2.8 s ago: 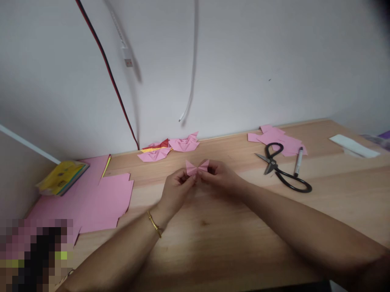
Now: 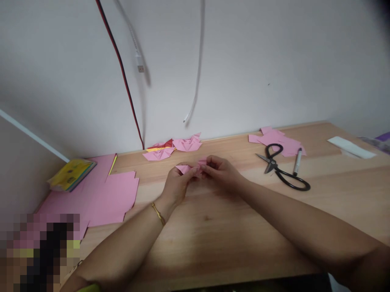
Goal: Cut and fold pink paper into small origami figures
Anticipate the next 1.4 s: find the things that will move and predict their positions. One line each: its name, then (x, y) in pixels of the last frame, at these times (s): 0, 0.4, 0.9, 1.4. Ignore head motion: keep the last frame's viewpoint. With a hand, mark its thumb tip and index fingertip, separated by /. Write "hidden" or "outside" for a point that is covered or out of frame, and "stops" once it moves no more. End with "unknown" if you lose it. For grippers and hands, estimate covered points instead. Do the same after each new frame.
white marker pen: (297, 162) (297, 162) (295, 152) (292, 135)
right hand: (201, 166)/(204, 170) (201, 167)/(205, 171) (276, 151)/(286, 151) (280, 139)/(277, 127)

